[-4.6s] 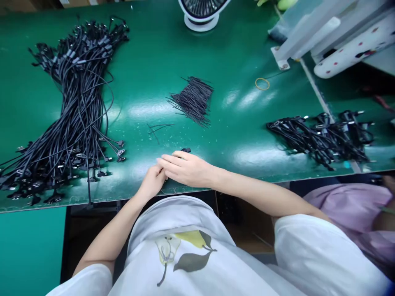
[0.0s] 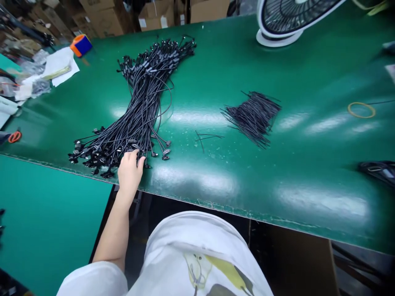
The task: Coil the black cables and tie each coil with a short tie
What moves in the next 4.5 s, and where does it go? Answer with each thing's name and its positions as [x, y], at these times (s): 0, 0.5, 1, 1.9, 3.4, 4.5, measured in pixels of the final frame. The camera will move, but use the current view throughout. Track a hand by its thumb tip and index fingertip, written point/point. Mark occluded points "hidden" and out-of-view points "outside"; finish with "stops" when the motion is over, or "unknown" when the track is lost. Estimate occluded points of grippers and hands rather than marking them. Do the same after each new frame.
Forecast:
black cable with plugs: hidden hidden hidden [139, 130] [196, 151] [198, 163]

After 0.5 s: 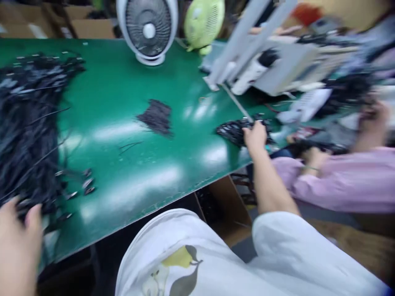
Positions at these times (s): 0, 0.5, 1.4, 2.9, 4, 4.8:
black cable with plugs: hidden hidden [30, 175] [108, 172] [115, 183] [121, 180]
right hand: [246, 126]/[253, 126] [248, 134]/[251, 131] [55, 154]/[54, 154] [143, 154]/[144, 150] [131, 204]/[128, 207] [132, 174]/[135, 183]

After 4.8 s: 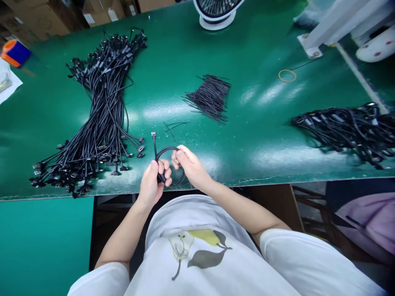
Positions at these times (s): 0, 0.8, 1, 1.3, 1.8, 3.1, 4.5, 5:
black cable with plugs: [165, 153] [185, 183] [186, 179] [187, 175] [188, 176] [187, 179] [194, 178] [191, 183]
left hand: [158, 160]/[163, 175] [181, 179]/[189, 188] [186, 181]/[192, 189] [196, 187]/[194, 187] [188, 175]/[193, 185] [188, 172]/[193, 183] [198, 172]/[201, 180] [198, 179]/[192, 190]
right hand: [177, 149]/[176, 159] [181, 146]/[170, 156] [183, 146]/[172, 158] [189, 148]/[179, 154] [188, 133]/[179, 151] [189, 173]/[189, 168] [199, 172]/[195, 172] [196, 179]/[198, 177]

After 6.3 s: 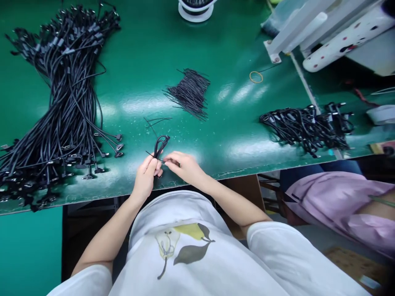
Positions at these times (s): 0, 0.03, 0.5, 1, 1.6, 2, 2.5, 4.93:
black cable with plugs: [159, 154] [157, 153] [160, 183] [163, 166] [162, 166] [164, 154] [169, 152] hidden
short black twist tie: [158, 159] [157, 159] hidden hidden [164, 164] [166, 158] hidden hidden
left hand: [161, 157]/[165, 154] [159, 157]/[164, 154] [168, 172]/[162, 179] [165, 161]/[165, 162] [160, 164]/[171, 162] [173, 170]/[169, 162] [180, 174]/[174, 146] [84, 149]/[73, 145]
right hand: [165, 164]/[163, 165] [165, 164]/[163, 165] [166, 177]/[169, 174] [164, 165]/[167, 165] [166, 163]/[170, 170] [168, 160]/[171, 166] [167, 162]/[167, 159] [250, 106]/[238, 98]

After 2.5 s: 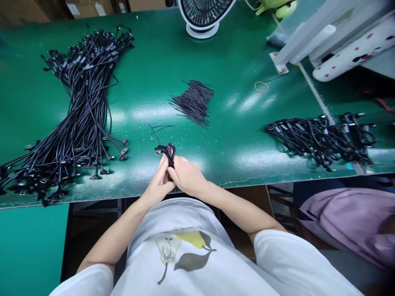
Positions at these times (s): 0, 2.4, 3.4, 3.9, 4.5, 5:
black cable with plugs: hidden [88, 141] [98, 130] [175, 117] [162, 166] [167, 146]
left hand: [179, 180]/[175, 152] [92, 151]/[83, 148] [54, 177]/[59, 174] [91, 183]/[101, 190] [136, 160]/[140, 166] [131, 171]/[140, 177]
right hand: [167, 167]/[168, 164] [250, 116]/[238, 108] [54, 94]/[68, 97] unknown

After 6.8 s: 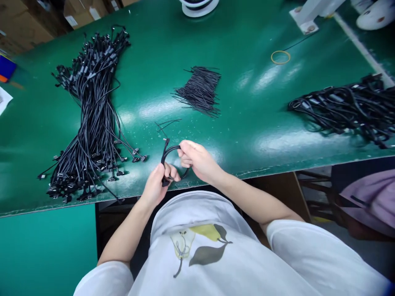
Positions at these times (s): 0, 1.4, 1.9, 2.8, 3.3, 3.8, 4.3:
black cable with plugs: [173, 154] [170, 158] [187, 180] [186, 167] [176, 153] [181, 153] [205, 148]
short black twist tie: hidden hidden hidden hidden [214, 104] [211, 125] hidden
left hand: [163, 160]/[166, 176] [178, 161]/[178, 170] [190, 173]/[192, 183] [184, 167]/[183, 178] [176, 158]/[178, 166] [180, 156]/[183, 157] [185, 168]/[185, 175]
right hand: [178, 142]/[180, 156] [181, 159]/[176, 143] [192, 173]/[195, 170] [194, 154]/[192, 151] [216, 103]/[217, 102] [212, 126]/[214, 128] [184, 170]/[181, 170]

